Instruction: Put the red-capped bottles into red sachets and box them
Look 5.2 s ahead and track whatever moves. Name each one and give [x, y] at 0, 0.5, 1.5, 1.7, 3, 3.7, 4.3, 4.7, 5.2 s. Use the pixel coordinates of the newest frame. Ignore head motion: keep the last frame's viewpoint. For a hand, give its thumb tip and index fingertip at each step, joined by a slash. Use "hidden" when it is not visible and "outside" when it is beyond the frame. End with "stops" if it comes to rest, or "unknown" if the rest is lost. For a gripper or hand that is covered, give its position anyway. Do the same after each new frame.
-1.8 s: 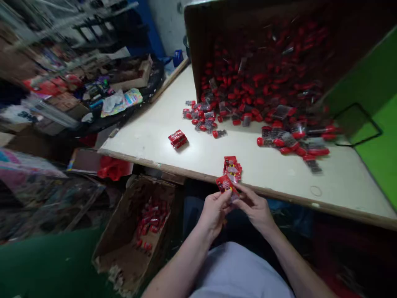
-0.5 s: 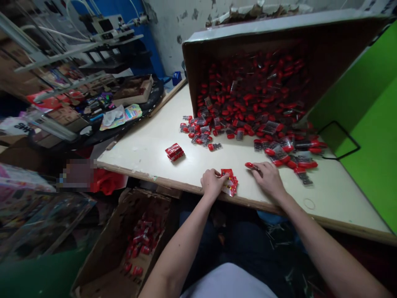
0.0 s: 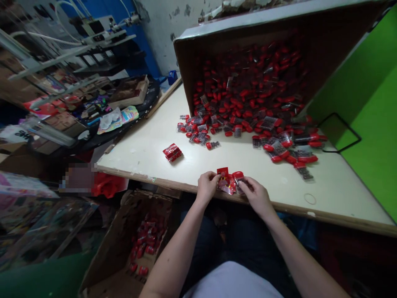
red-capped small bottle: [239, 180] [241, 183] [239, 194] [238, 194] [237, 196] [240, 196] [239, 197] [241, 195] [243, 194]
left hand: [219, 176]/[220, 179] [225, 177]/[221, 183] [229, 183]/[229, 179] [227, 179]/[227, 178] [226, 177]/[226, 178] [227, 180]/[227, 181] [229, 181]/[231, 182] [227, 179]/[228, 181] [229, 180]/[231, 183]
right hand: [241, 182]/[237, 180] [243, 185]/[239, 184] [241, 198]/[237, 191] [241, 198]/[237, 192] [241, 203]/[239, 196] [243, 201]/[240, 195] [242, 201]/[237, 194] [245, 200]/[240, 195] [245, 197]/[240, 192]

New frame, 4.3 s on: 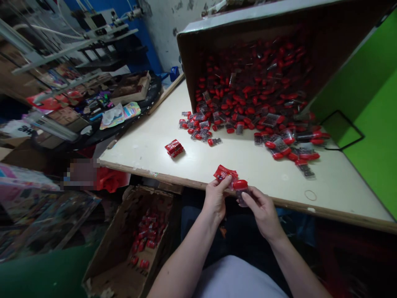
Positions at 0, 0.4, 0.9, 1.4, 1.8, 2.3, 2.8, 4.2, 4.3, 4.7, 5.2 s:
red-capped small bottle: [241, 190] [243, 189] [244, 188] [242, 190] [238, 191] [238, 192] [235, 190] [230, 186] stops
left hand: [231, 176]/[232, 176] [228, 174]/[229, 176] [231, 174]/[232, 178] [235, 179]/[237, 180] [236, 178]/[241, 179] [240, 183]/[241, 184] [230, 178]/[234, 182] [224, 175]/[227, 177] [225, 177]/[226, 179] [224, 179]/[230, 180] [222, 177]/[230, 185]
right hand: [243, 195]/[239, 189] [246, 194]/[241, 189] [246, 191]/[242, 186] [244, 193]/[240, 188] [240, 196]/[236, 193] [240, 197]/[236, 195] [237, 192]/[242, 184] [231, 195]/[233, 185] [231, 195]/[232, 185] [231, 193]/[232, 186] [231, 195]/[233, 181]

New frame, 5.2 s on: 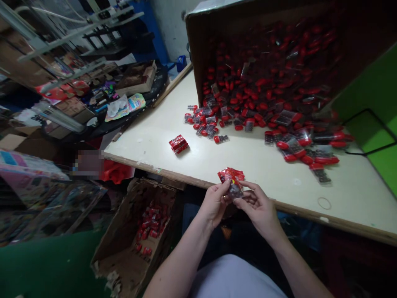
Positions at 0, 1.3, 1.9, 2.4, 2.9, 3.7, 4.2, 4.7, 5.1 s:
red-capped small bottle: hidden [283, 153] [264, 170] [257, 168] [256, 184] [242, 191] [240, 191] stops
red printed sachet: hidden [234, 178] [234, 178] [231, 174] [225, 172] [228, 174] [231, 176] stops
right hand: [237, 199]/[240, 183] [282, 158]/[284, 150] [262, 167]/[273, 163] [252, 169]/[258, 161] [255, 187]/[254, 179] [241, 194]/[242, 186] [241, 194]/[242, 186] [242, 193]/[242, 188] [239, 194]/[239, 189]

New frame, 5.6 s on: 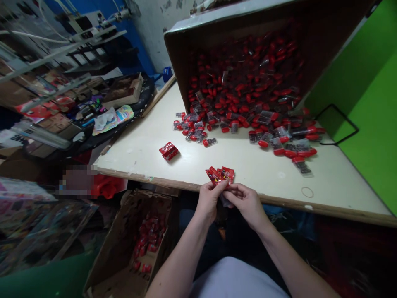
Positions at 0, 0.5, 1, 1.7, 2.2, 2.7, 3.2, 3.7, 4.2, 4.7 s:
red printed sachet: [215, 177] [214, 174] [213, 176] [212, 177] [209, 177] [209, 176] [206, 178] [209, 178] stops
left hand: [227, 181]/[229, 182] [223, 180]/[224, 179] [223, 182]/[223, 180] [224, 182]/[226, 180] [217, 180]/[221, 180] [215, 180]/[221, 181] [215, 180]/[221, 181] [217, 182]/[220, 183] [216, 185]/[218, 188] [218, 185]/[219, 185]

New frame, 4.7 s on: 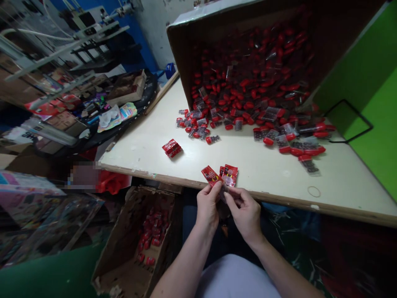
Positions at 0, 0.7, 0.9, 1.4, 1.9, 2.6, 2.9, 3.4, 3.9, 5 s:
left hand: [221, 182]/[222, 182] [220, 183]/[225, 187] [219, 182]/[225, 186] [220, 185]/[224, 187] [211, 179]/[224, 182] [210, 177]/[213, 186] [211, 177]/[208, 185] [210, 177]/[207, 183] [206, 178]/[205, 183] [217, 185]/[220, 187]

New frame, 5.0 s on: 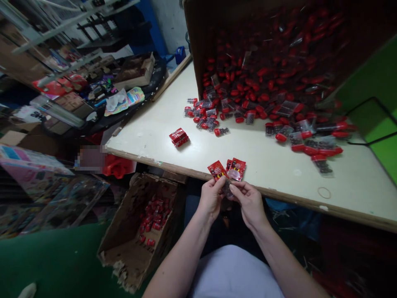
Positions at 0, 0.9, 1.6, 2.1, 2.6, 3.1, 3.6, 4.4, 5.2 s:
red printed sachet: [219, 174] [221, 175] [222, 176] [221, 176] [223, 178] [226, 180] [214, 177] [169, 181] hidden
left hand: [226, 177]/[228, 179] [221, 174]/[226, 179] [224, 178]/[228, 181] [226, 179]/[228, 183] [229, 181]/[232, 186] [231, 183]/[235, 188] [218, 180]/[221, 181] [171, 180]/[175, 179] [163, 194]/[168, 194]
right hand: [232, 187]/[232, 184] [227, 194]/[231, 178] [228, 196]/[230, 177] [230, 191]/[229, 190] [229, 193]/[234, 188] [230, 194]/[232, 178] [239, 184]/[241, 168] [235, 155]/[233, 150] [275, 138]/[273, 135]

